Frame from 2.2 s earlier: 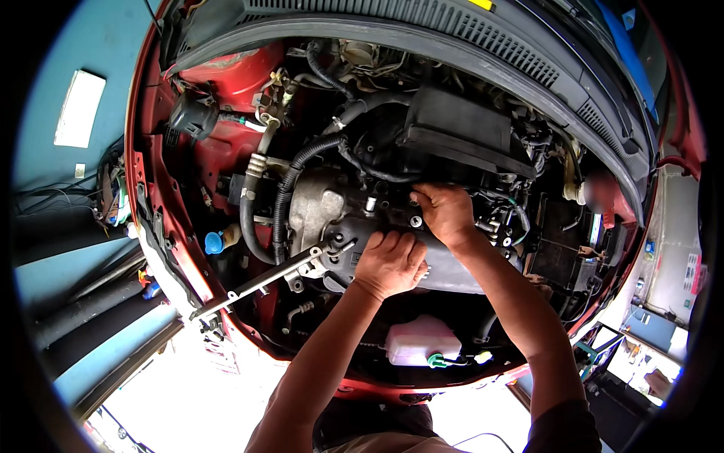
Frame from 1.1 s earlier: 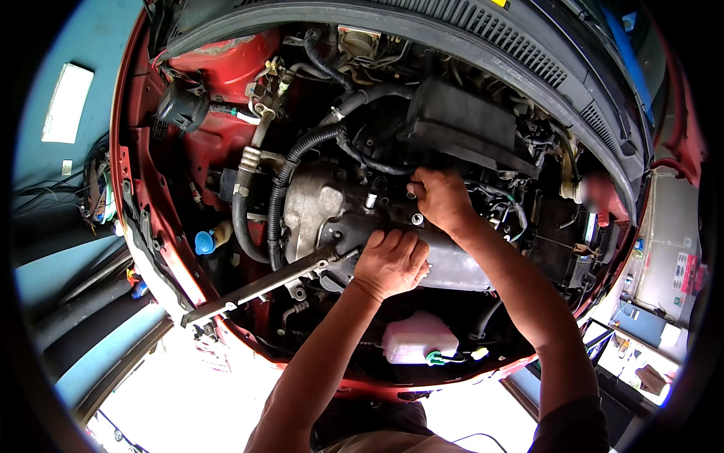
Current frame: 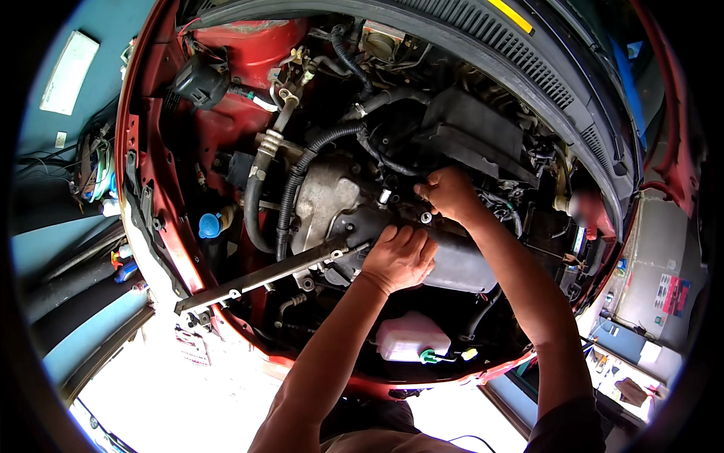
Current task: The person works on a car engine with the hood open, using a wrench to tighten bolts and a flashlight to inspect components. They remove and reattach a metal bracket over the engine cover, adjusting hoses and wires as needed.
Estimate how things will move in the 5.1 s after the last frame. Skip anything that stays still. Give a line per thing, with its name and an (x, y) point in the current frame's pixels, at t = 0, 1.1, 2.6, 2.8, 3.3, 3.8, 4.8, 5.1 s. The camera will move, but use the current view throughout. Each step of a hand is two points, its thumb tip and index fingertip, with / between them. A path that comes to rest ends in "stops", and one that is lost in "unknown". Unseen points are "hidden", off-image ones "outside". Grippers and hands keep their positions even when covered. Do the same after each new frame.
right hand: (417, 190)/(427, 199) (425, 206)/(435, 206) (424, 203)/(435, 208) (424, 204)/(435, 208) (423, 201)/(434, 201) (426, 195)/(432, 195) (427, 194)/(429, 203) (419, 185)/(434, 201)

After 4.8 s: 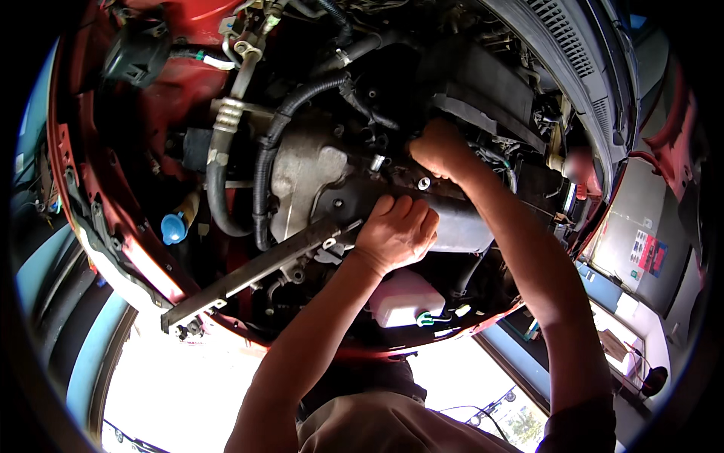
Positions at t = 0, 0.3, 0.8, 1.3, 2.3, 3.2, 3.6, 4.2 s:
left hand: (429, 224)/(420, 224) (428, 221)/(421, 221) (412, 216)/(412, 212) (418, 179)/(418, 173) (388, 143)/(383, 132) (383, 148)/(380, 138) (379, 145)/(377, 135) (381, 143)/(380, 132)
right hand: (420, 150)/(421, 159) (412, 141)/(429, 160) (454, 201)/(468, 176) (425, 197)/(437, 183) (426, 203)/(438, 186) stops

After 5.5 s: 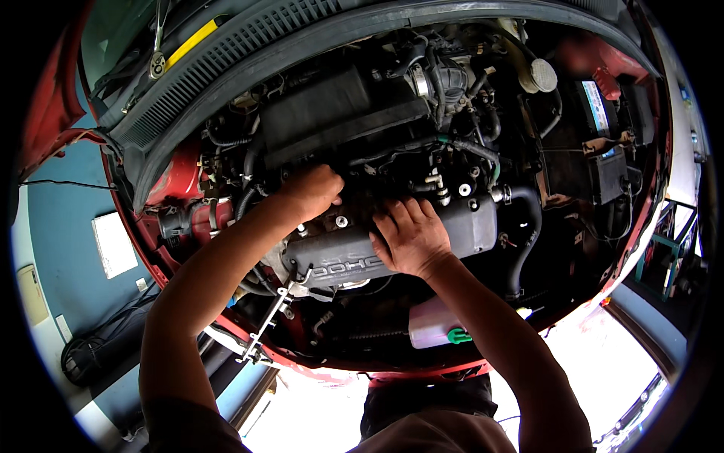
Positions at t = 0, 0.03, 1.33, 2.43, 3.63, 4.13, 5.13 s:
black wiring harness: hidden hidden (331, 175) (347, 168) (353, 163) stops
left hand: (338, 201)/(328, 196) (339, 201)/(328, 197) (317, 191)/(321, 179) (336, 193)/(336, 184) (342, 196)/(337, 186) stops

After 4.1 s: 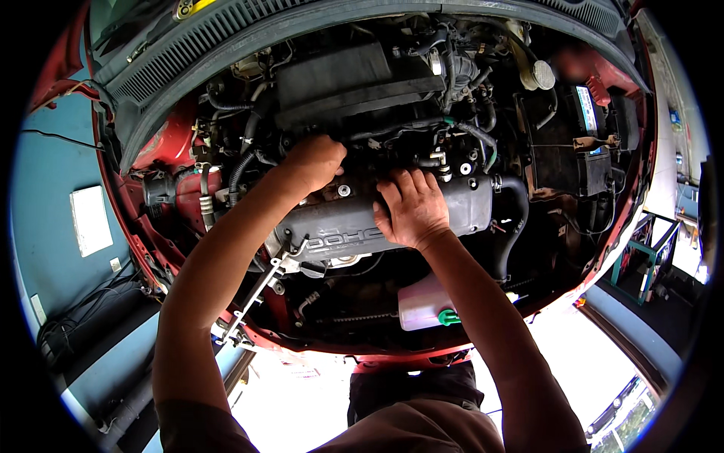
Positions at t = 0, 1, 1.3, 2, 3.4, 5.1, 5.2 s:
left hand: (337, 171)/(336, 164) (338, 170)/(336, 161) (389, 157)/(391, 149) (374, 157)/(375, 153) (373, 156)/(377, 153) (251, 390)/(246, 381) (249, 383)/(245, 374)
right hand: (378, 205)/(382, 183) (375, 206)/(380, 184) (376, 206)/(381, 183) (374, 208)/(380, 186) (374, 208)/(380, 188) (341, 284)/(338, 277) (310, 323)/(307, 318)

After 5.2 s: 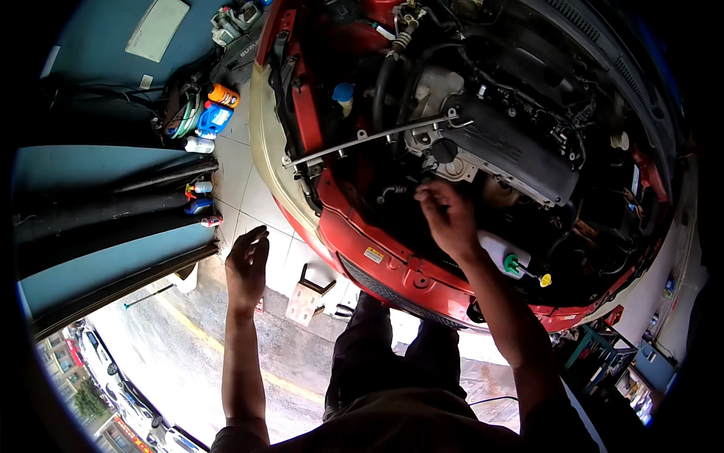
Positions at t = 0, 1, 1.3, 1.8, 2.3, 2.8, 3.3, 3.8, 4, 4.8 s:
metal fuel rail: (369, 137) (373, 132) (383, 130) (384, 126) (379, 123) (374, 121) (376, 129) stops
small fuel injector: hidden (314, 171) (329, 176) (358, 185) (391, 197) (494, 225) (480, 209) (518, 169) (529, 139) (479, 93)
left hand: (263, 240)/(263, 229) (321, 154)/(318, 144) (330, 149)/(317, 151) (332, 150)/(321, 145) (325, 151)/(320, 141) (315, 150)/(309, 139) (312, 124)/(309, 120) (464, 91)/(453, 78) (470, 79)/(460, 70) (485, 63)/(474, 62)
right hand: (412, 196)/(411, 190) (296, 187)/(307, 179) (294, 181)/(296, 180) (290, 174)/(296, 171) (406, 182)/(379, 198) (518, 216)/(484, 205) (497, 196)/(478, 185) (528, 158)/(514, 158) (539, 132)/(527, 132) (474, 91)/(477, 94)

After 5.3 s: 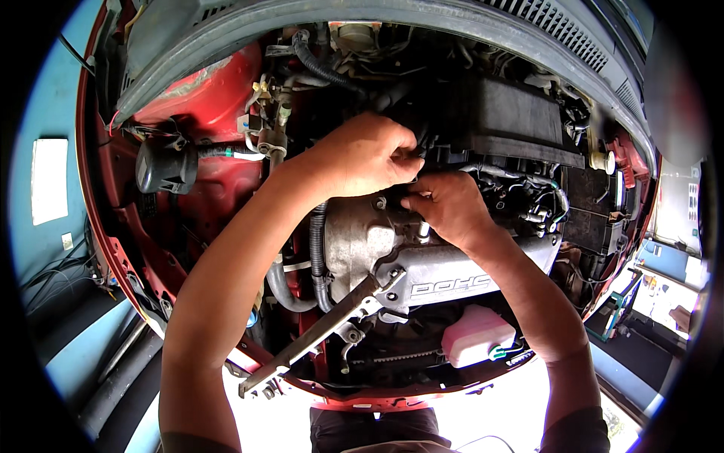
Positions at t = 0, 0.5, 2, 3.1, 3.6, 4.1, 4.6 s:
left hand: (417, 167)/(398, 159) (420, 177)/(407, 165) (181, 281)/(173, 257) (178, 272)/(177, 254) (182, 271)/(177, 254) (182, 271)/(180, 252) (181, 279)/(175, 258)
right hand: (406, 201)/(416, 197) (407, 203)/(412, 195) (391, 192)/(423, 192) (400, 178)/(405, 174) (400, 177)/(404, 166) (399, 181)/(404, 179) (387, 192)/(400, 177)

